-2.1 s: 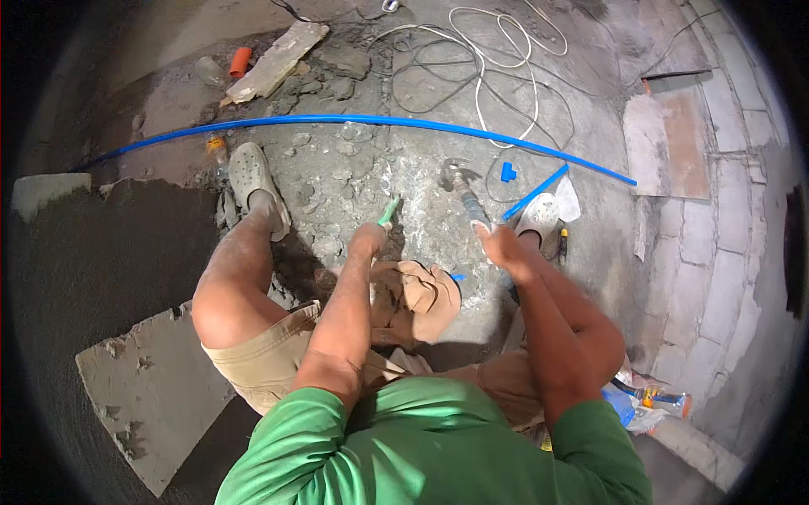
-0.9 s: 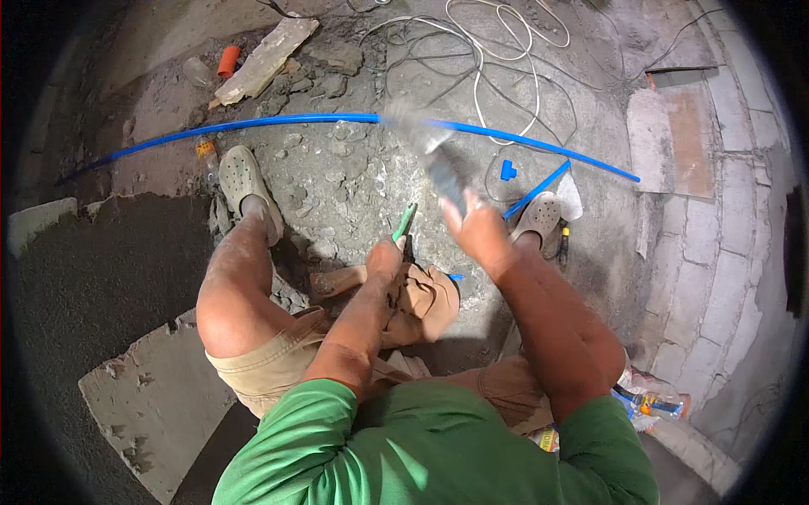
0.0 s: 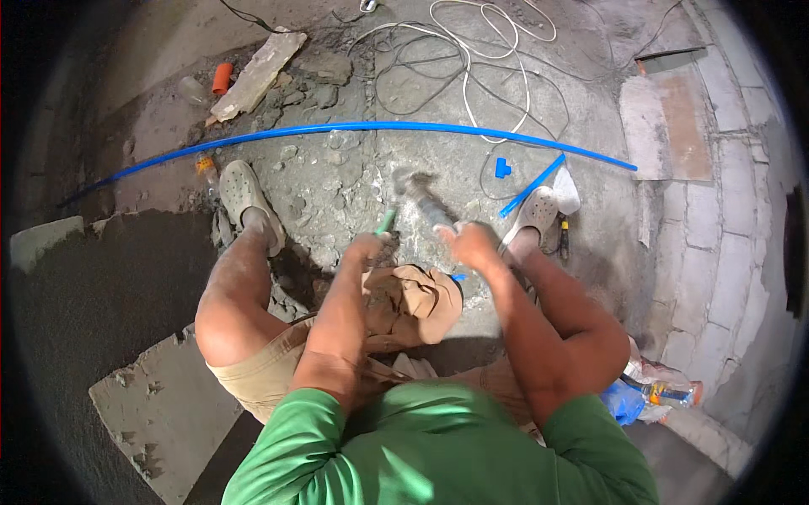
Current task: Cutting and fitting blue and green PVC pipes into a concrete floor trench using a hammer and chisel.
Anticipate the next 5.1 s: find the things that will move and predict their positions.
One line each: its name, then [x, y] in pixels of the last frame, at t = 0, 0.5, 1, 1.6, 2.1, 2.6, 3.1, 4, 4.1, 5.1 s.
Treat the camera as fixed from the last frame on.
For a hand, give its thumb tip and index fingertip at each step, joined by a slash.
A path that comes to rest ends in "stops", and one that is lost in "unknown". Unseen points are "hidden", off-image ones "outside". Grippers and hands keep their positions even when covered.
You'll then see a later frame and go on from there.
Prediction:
claw hammer with wrapped handle: [435, 215] [498, 221] [464, 157] [432, 140] [437, 184] [473, 191] [469, 199] [452, 204] [455, 225] [468, 158]
short green pipe tool: [384, 226] [403, 214] [404, 223] [400, 224] [406, 224] [412, 225] [410, 226] [409, 224] [409, 232] [409, 217]
left hand: [391, 236]/[381, 246] [403, 220]/[396, 232] [404, 231]/[394, 240] [403, 235]/[396, 244] [407, 236]/[399, 241] [409, 237]/[400, 243] [407, 241]/[398, 245] [406, 240]/[396, 245] [408, 243]/[398, 248] [410, 227]/[398, 232]
right hand: [442, 232]/[459, 235] [495, 225]/[491, 245] [470, 186]/[482, 181] [444, 166]/[460, 158] [445, 200]/[465, 202] [473, 206]/[489, 209] [472, 216]/[486, 217] [455, 209]/[472, 210] [460, 230]/[477, 234] [471, 193]/[487, 186]

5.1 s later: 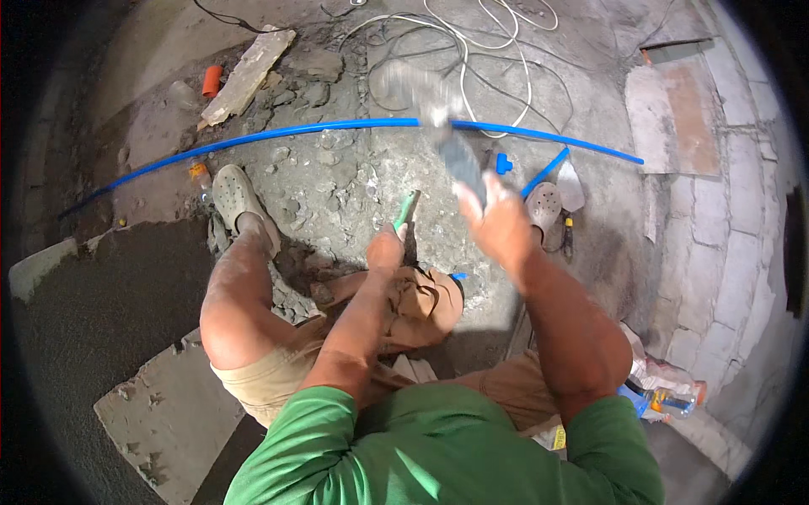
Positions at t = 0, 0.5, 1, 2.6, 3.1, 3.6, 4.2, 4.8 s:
claw hammer with wrapped handle: [458, 159] [486, 157] [492, 153] [509, 114] [477, 104] [445, 160] [445, 131] [456, 98]
right hand: [460, 198]/[479, 188] [465, 200]/[481, 184] [480, 195]/[492, 193] [496, 133]/[500, 150] [467, 123]/[484, 134] [445, 181]/[466, 185] [446, 152]/[460, 158] [445, 130]/[465, 135]

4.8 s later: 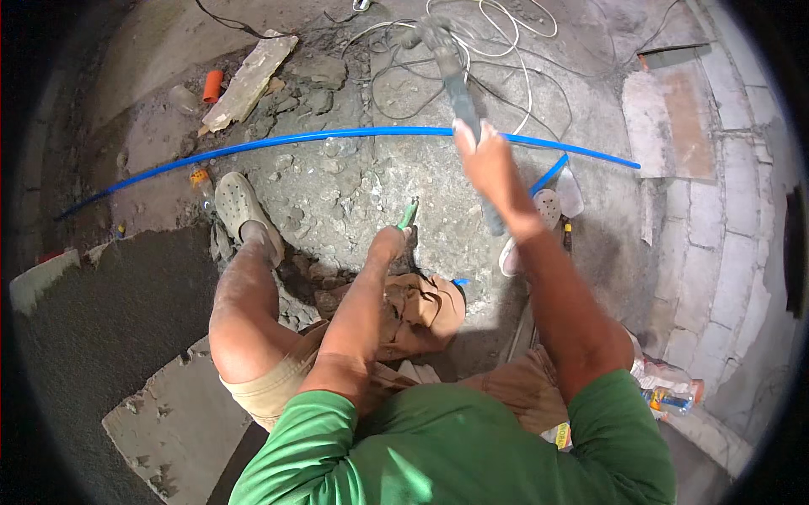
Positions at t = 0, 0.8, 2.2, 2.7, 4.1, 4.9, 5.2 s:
claw hammer with wrapped handle: [464, 111] [485, 161] [452, 215] [446, 218] [505, 219] [616, 335] [641, 354]
short green pipe tool: [406, 221] [395, 233] [408, 227] [402, 226] [359, 226] [330, 271] [330, 271]
left hand: [411, 232]/[400, 240] [408, 225]/[396, 241] [412, 228]/[400, 239] [412, 234]/[397, 242] [361, 209]/[347, 210] [318, 219]/[308, 188] [305, 224]/[295, 201]
right hand: [454, 143]/[472, 148] [484, 168]/[490, 181] [455, 222]/[470, 222] [453, 218]/[469, 220] [492, 220]/[485, 234] [620, 364]/[587, 349] [640, 356]/[623, 359]

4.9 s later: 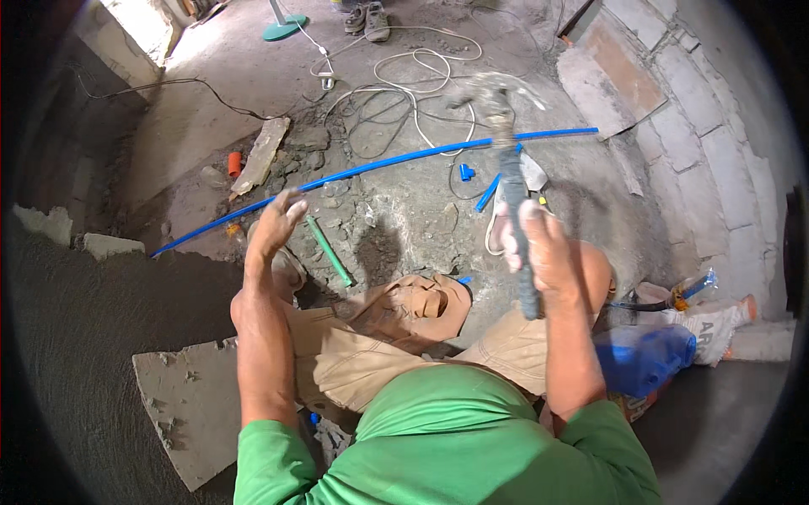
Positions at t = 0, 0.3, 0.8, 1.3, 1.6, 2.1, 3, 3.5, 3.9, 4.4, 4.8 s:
claw hammer with wrapped handle: [513, 187] [592, 223] [595, 195] [600, 182] [600, 189] [601, 187] [603, 185] [606, 187] [610, 189] [614, 191] [552, 188]
short green pipe tool: [330, 251] [330, 251] [330, 251] [328, 244] [338, 247] [338, 211] [393, 211] [365, 171] [401, 167] [399, 220] [375, 220]
left hand: [312, 208]/[305, 195] [308, 221]/[301, 212] [332, 225]/[324, 225] [352, 256]/[336, 260] [341, 257]/[328, 264] [351, 230]/[344, 238] [403, 229]/[399, 237] [377, 200]/[369, 200] [412, 188]/[404, 188] [406, 237]/[400, 243] [374, 235]/[378, 247]
right hand: [528, 203]/[507, 217] [592, 225]/[579, 236] [602, 212]/[589, 218] [606, 211]/[597, 220] [603, 213]/[595, 222] [612, 208]/[605, 212] [626, 212]/[620, 216] [542, 130]/[533, 134] [311, 9]/[275, 16] [625, 225]/[606, 227] [528, 213]/[525, 215]

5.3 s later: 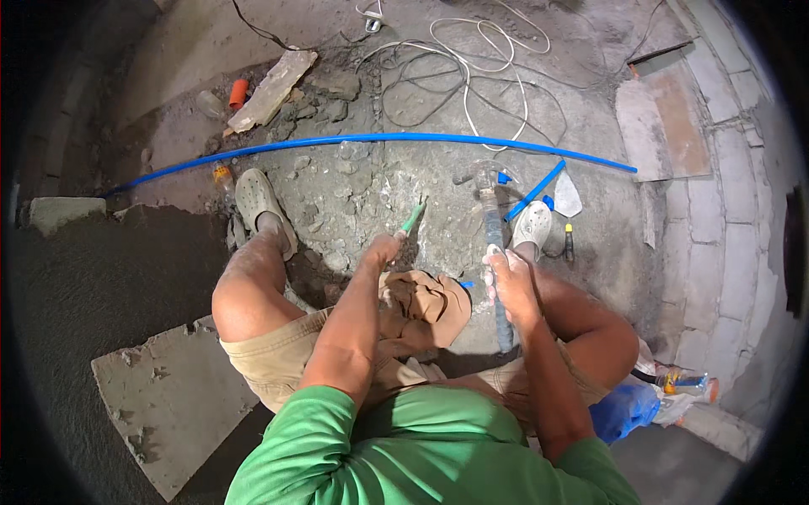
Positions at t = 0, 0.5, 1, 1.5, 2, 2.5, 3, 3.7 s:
claw hammer with wrapped handle: [494, 240] [481, 167] [482, 145] [464, 133] [478, 125] [483, 121] [468, 174] [575, 174]
short green pipe tool: [408, 226] [404, 236] [413, 232] [399, 228] [413, 230] [414, 228] [402, 229] [321, 215]
left hand: [404, 234]/[393, 249] [401, 238]/[392, 248] [408, 236]/[397, 250] [410, 237]/[399, 250] [410, 237]/[399, 251] [414, 236]/[402, 250] [401, 234]/[390, 248] [339, 214]/[313, 212]
right hand: [493, 255]/[488, 263] [479, 184]/[484, 193] [475, 149]/[480, 169] [472, 143]/[478, 161] [466, 131]/[478, 145] [474, 131]/[483, 146] [465, 182]/[480, 195] [577, 200]/[581, 193]

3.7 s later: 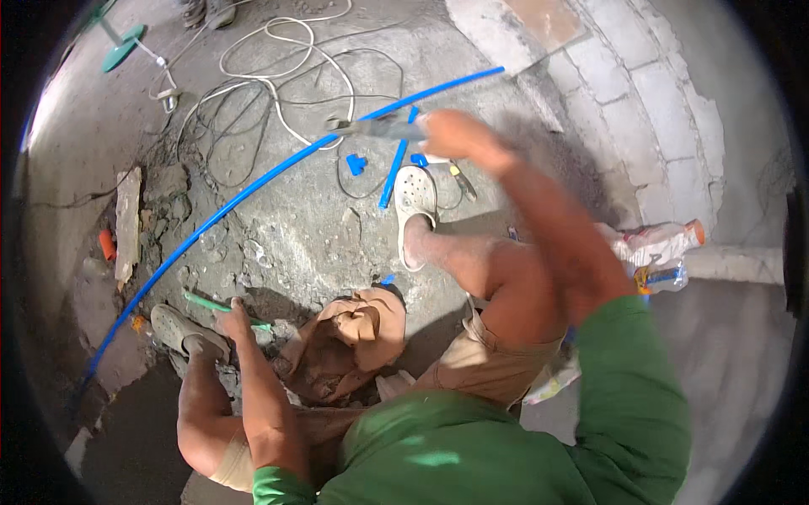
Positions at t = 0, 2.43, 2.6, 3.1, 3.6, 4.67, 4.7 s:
claw hammer with wrapped handle: [402, 130] hidden hidden hidden hidden [498, 187] [484, 204]
short green pipe tool: [225, 309] [218, 326] stops
steel chisel with yellow guard: hidden hidden [370, 420] [370, 413] hidden [182, 283] [196, 270]
left hand: [234, 302]/[215, 314] [334, 437]/[330, 434] [368, 448]/[366, 446] [374, 431]/[365, 429] [371, 449]/[357, 444] [199, 305]/[188, 286] [210, 289]/[201, 272]
right hand: [419, 156]/[422, 143] [463, 294]/[457, 292] [395, 256]/[390, 255] [420, 244]/[413, 241] [514, 257]/[505, 249] [476, 217]/[481, 207] [463, 226]/[465, 219]

